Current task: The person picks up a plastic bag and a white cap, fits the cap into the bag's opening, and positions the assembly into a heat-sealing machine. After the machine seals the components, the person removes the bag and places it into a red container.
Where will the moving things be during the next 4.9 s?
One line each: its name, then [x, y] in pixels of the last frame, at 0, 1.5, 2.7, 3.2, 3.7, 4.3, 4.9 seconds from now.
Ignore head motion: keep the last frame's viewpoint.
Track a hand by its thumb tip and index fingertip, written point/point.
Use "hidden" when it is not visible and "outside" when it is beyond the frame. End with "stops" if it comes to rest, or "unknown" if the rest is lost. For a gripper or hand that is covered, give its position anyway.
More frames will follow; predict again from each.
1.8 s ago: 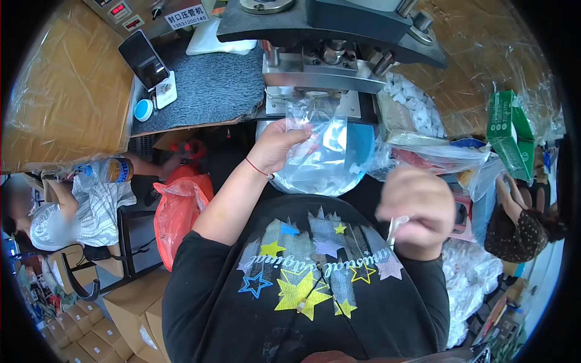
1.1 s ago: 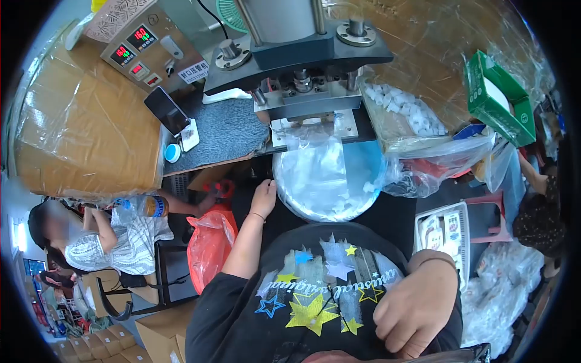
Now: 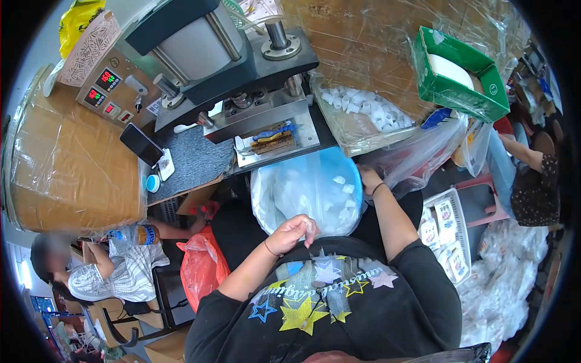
large clear bag of pouches: [300, 198] [291, 198] [297, 198] [296, 196] [298, 195] [309, 213] [392, 259]
left hand: [303, 225]/[308, 232] [291, 213]/[289, 205] [295, 209]/[297, 210] [291, 214]/[291, 210] [298, 225]/[298, 224] [264, 213]/[270, 214] [268, 215]/[251, 200]
right hand: [357, 162]/[352, 165] [303, 221]/[301, 221] [298, 218]/[297, 217] [300, 213]/[295, 210] [313, 204]/[312, 203] [313, 233]/[313, 225] [393, 307]/[402, 299]

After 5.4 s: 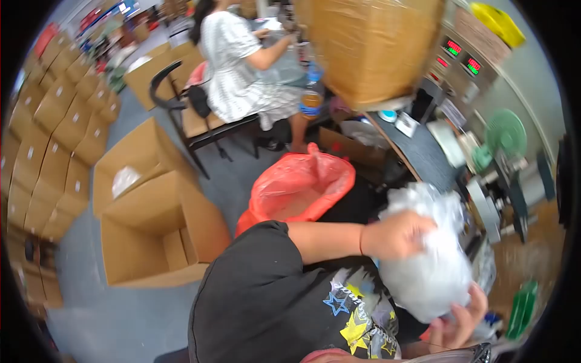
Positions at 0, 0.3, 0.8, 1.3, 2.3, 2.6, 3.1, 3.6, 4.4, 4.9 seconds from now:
large clear bag of pouches: [425, 259] [265, 98] [128, 149] hidden hidden hidden hidden hidden hidden hidden
large clear liner bag: hidden [386, 230] [386, 230] [392, 226] [417, 251] [422, 253] [427, 250] [432, 246] [422, 261] [416, 254]
left hand: [422, 252]/[435, 241] [195, 69]/[195, 63] [338, 171]/[341, 167] [375, 229]/[373, 230] [405, 253]/[397, 252] [415, 249]/[415, 249] [409, 221]/[405, 220] [413, 266]/[412, 268] [391, 216]/[393, 222] [413, 196]/[417, 191]
right hand: [436, 322]/[459, 305] [449, 270]/[450, 268] [426, 263]/[428, 264] [405, 291]/[407, 292] [434, 265]/[430, 265] [439, 272]/[444, 276] [428, 264]/[423, 268] [424, 264]/[420, 268] [439, 301]/[436, 297] [447, 276]/[450, 275]

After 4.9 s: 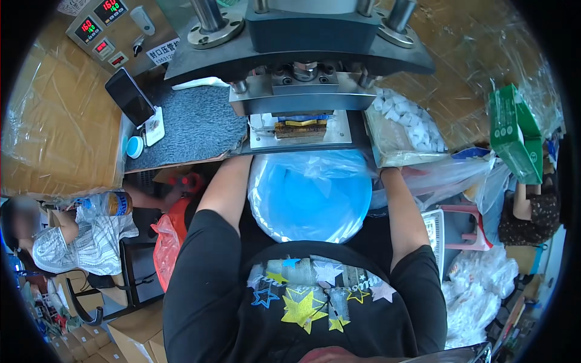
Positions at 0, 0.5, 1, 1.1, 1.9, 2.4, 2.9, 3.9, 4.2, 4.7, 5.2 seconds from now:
red plastic bag: [171, 240] [171, 240] [171, 240] [171, 240] [196, 266] [186, 254] [181, 253] [189, 257] stops
stack of flat pouches: hidden hidden hidden hidden hidden hidden [202, 241] [299, 276] [348, 271] [363, 281] [324, 250]
left hand: [248, 142]/[248, 130] [263, 235]/[256, 218] [256, 220]/[254, 206] [245, 223]/[239, 204] [214, 302]/[223, 285] [205, 243]/[202, 240] [206, 245]/[206, 242] [275, 271]/[240, 229] [305, 259]/[310, 229] [329, 262]/[324, 234] [300, 240]/[284, 215]
right hand: [371, 148]/[373, 142] [351, 237]/[354, 222] [342, 226]/[344, 207] [347, 234]/[346, 218] [215, 256]/[213, 257] [212, 242]/[209, 243] [212, 243]/[208, 244] [320, 251]/[302, 225] [377, 246]/[343, 227] [350, 246]/[333, 244] [484, 163]/[486, 163]

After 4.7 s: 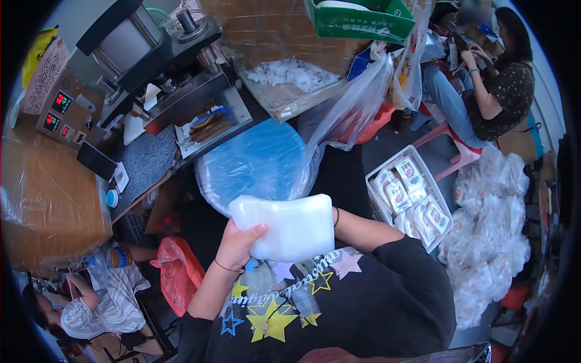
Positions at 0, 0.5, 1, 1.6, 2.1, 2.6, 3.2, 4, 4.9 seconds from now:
stack of flat pouches: [283, 227] [239, 211] [243, 219] [219, 216] [126, 145] [136, 131] [136, 144] [139, 150] [139, 150]
clear plastic pouch: hidden hidden hidden hidden hidden hidden hidden [210, 176] [207, 146]
white spout cap: hidden hidden hidden hidden hidden hidden hidden [187, 144] [185, 122]
left hand: [263, 226]/[259, 206] [235, 217]/[217, 202] [255, 240]/[228, 218] [207, 221]/[208, 199] [122, 148]/[117, 142] [139, 125]/[131, 115] [152, 150]/[135, 138] [209, 176]/[226, 179] [209, 161]/[215, 150]
right hand: [289, 207]/[273, 212] [404, 66]/[409, 66] [287, 169]/[268, 182] [253, 155]/[251, 178] [294, 79]/[296, 64] [296, 74]/[296, 63] [301, 79]/[302, 67] [206, 139]/[209, 136] [286, 93]/[282, 81]

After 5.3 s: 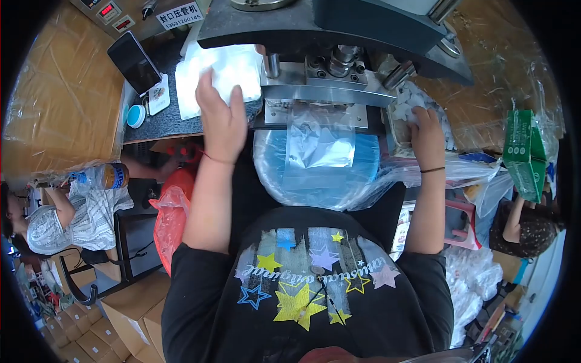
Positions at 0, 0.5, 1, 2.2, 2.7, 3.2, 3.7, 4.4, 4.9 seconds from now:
clear plastic pouch: hidden [295, 134] [349, 188] [331, 150] [320, 147] hidden hidden hidden hidden
clear plastic pouch: hidden hidden hidden hidden hidden [254, 120] [234, 109] [344, 190] [324, 141]
white spout cap: hidden [345, 156] [359, 153] [331, 109] hidden hidden hidden hidden hidden
white spout cap: hidden hidden hidden hidden hidden [373, 145] [341, 154] [352, 158] [322, 100]
left hand: [236, 87]/[212, 72] [279, 151]/[283, 154] [337, 191]/[345, 197] [320, 160]/[328, 158] [245, 113]/[233, 91] [229, 126]/[231, 130] [225, 117]/[223, 110] [328, 187]/[336, 188] [316, 141]/[321, 134]
right hand: [412, 123]/[416, 112] [358, 150]/[355, 145] [368, 148]/[368, 146] [411, 131]/[407, 114] [416, 125]/[417, 113] [379, 145]/[373, 138] [344, 156]/[344, 154] [359, 156]/[357, 150] [411, 130]/[411, 120]

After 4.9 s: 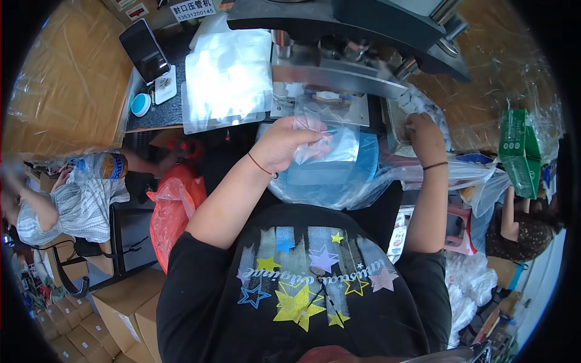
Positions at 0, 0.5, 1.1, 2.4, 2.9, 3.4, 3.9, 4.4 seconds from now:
clear plastic pouch: hidden [238, 114] [347, 184] [339, 123] hidden hidden hidden hidden
clear plastic pouch: hidden hidden hidden [278, 111] [233, 111] [254, 115] [347, 169] [334, 145]
white spout cap: hidden hidden [358, 148] [335, 100] hidden hidden hidden hidden
white spout cap: hidden hidden hidden hidden [354, 149] [349, 149] [341, 128] [336, 105]
left hand: [320, 134]/[325, 129] [242, 129]/[244, 119] [337, 181]/[346, 188] [256, 123]/[251, 120] [206, 104]/[207, 101] [253, 131]/[244, 103] [325, 169]/[326, 173] [323, 154]/[332, 148]
right hand: [411, 130]/[411, 121] [413, 134]/[417, 127] [362, 150]/[357, 141] [374, 137]/[372, 135] [356, 152]/[358, 149] [353, 155]/[354, 150] [353, 133]/[354, 128] [417, 136]/[423, 128]

